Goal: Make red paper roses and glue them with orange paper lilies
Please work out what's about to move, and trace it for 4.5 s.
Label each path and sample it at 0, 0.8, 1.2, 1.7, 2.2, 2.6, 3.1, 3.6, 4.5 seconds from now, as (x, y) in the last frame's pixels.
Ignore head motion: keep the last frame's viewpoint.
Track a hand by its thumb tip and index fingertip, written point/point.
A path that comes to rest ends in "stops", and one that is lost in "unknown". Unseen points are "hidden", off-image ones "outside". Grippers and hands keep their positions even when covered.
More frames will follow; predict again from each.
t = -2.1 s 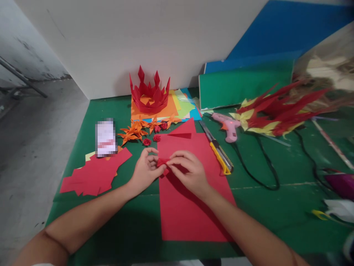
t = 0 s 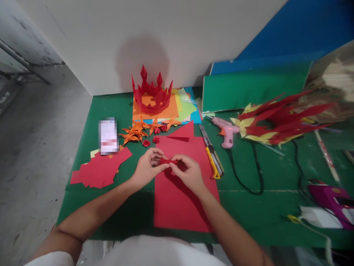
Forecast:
left hand: (170, 165)/(163, 156) (168, 162)/(166, 161) (167, 163)/(162, 168) (164, 155)/(164, 158) (164, 156)/(165, 154) (166, 158)/(168, 157) (167, 159)/(169, 156) (170, 161)/(169, 159) (173, 162)/(167, 159)
right hand: (171, 163)/(172, 161) (170, 161)/(171, 161) (173, 160)/(173, 159) (170, 165)/(164, 161) (168, 157)/(168, 159) (170, 159)/(172, 161) (170, 158)/(171, 162) (169, 159)/(172, 162) (173, 160)/(178, 154)

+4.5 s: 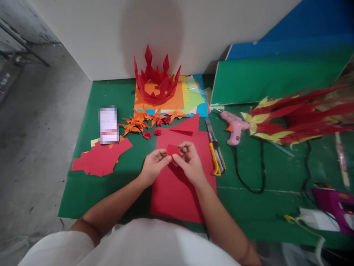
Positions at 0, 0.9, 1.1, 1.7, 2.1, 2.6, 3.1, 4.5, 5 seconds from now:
small red paper rose: (173, 151) (171, 154) (171, 154) (170, 156) (169, 158) (169, 158) (167, 156) (166, 157) (167, 159)
left hand: (174, 157)/(167, 153) (168, 151)/(165, 158) (168, 151)/(164, 157) (172, 157)/(165, 157) (170, 155)/(162, 153) (169, 154)/(165, 152) (170, 156)/(159, 152) (172, 160)/(162, 151) (170, 157)/(162, 152)
right hand: (174, 154)/(180, 148) (170, 157)/(173, 147) (169, 157)/(172, 147) (172, 154)/(174, 152) (173, 155)/(171, 157) (173, 158)/(170, 157) (173, 156)/(172, 151) (172, 156)/(171, 156) (173, 160)/(169, 157)

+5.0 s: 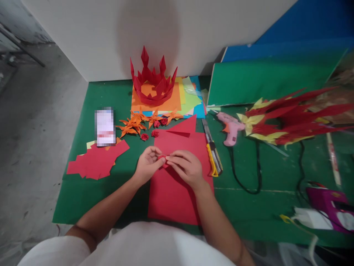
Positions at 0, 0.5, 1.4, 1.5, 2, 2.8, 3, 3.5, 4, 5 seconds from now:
small red paper rose: (164, 161) (167, 159) (168, 166) (167, 167) (168, 168) (170, 168) (170, 168) (168, 169) (169, 160) (168, 161)
left hand: (167, 158)/(159, 154) (165, 157)/(160, 154) (168, 165)/(168, 165) (168, 165)/(168, 166) (169, 166)/(166, 167) (169, 167)/(168, 165) (169, 168)/(167, 166) (169, 169)/(164, 169) (169, 160)/(165, 159) (168, 161)/(166, 159)
right hand: (170, 162)/(166, 159) (177, 154)/(171, 151) (169, 164)/(168, 163) (169, 165)/(168, 164) (170, 165)/(170, 167) (169, 166)/(173, 168) (171, 167)/(173, 168) (170, 166)/(173, 168) (169, 160)/(172, 160) (169, 159)/(172, 159)

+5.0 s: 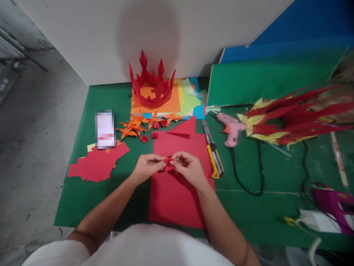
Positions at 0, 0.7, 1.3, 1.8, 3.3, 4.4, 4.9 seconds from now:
small red paper rose: (168, 163) (169, 162) (166, 160) (160, 157) (165, 159) (167, 158) (169, 160)
left hand: (167, 163)/(166, 161) (168, 160)/(166, 167) (165, 159)/(165, 158) (157, 155)/(159, 153) (164, 158)/(163, 156) (168, 163)/(169, 154) (169, 164)/(170, 155)

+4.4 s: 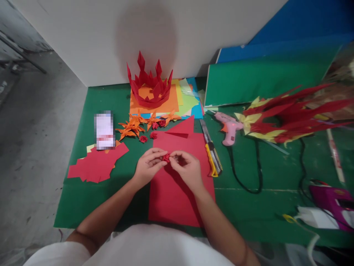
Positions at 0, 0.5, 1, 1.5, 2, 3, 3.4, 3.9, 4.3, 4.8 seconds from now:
small red paper rose: (166, 157) (168, 160) (166, 163) (165, 163) (167, 159) (169, 162) (165, 165) (167, 161) (166, 162) (168, 154)
left hand: (167, 163)/(168, 154) (168, 164)/(169, 154) (165, 160)/(166, 157) (164, 158)/(170, 159) (163, 158)/(169, 153) (165, 161)/(171, 157) (166, 165)/(167, 163) (167, 162)/(168, 157) (166, 158)/(167, 160) (166, 153)/(166, 148)
right hand: (170, 157)/(170, 157) (171, 159)/(171, 160) (170, 163)/(168, 168) (167, 163)/(165, 166) (173, 160)/(168, 161) (173, 163)/(172, 168) (168, 166)/(168, 169) (171, 162)/(170, 163) (168, 164)/(166, 167) (174, 154)/(175, 147)

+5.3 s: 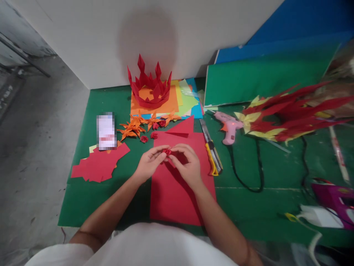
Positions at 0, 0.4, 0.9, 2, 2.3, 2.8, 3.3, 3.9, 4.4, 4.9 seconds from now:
small red paper rose: (168, 152) (166, 152) (166, 151) (161, 132) stops
creased red paper square: (183, 128) (183, 128) (183, 128) (180, 130) (174, 147) (172, 157) (170, 160) (168, 159) (171, 153) (173, 154)
left hand: (168, 154)/(169, 147) (167, 154)/(165, 149) (168, 154)/(166, 148) (158, 130)/(158, 124) (180, 157)/(167, 131) (169, 147)/(170, 143) (165, 147)/(161, 142) (164, 150)/(166, 144) (167, 154)/(175, 147) (166, 150)/(164, 151)
right hand: (171, 154)/(171, 151) (169, 156)/(169, 154) (172, 154)/(171, 153) (187, 142)/(183, 131) (181, 152)/(177, 147) (184, 146)/(180, 145) (181, 150)/(175, 152) (181, 161)/(166, 157) (173, 155)/(176, 156) (172, 154)/(181, 147)

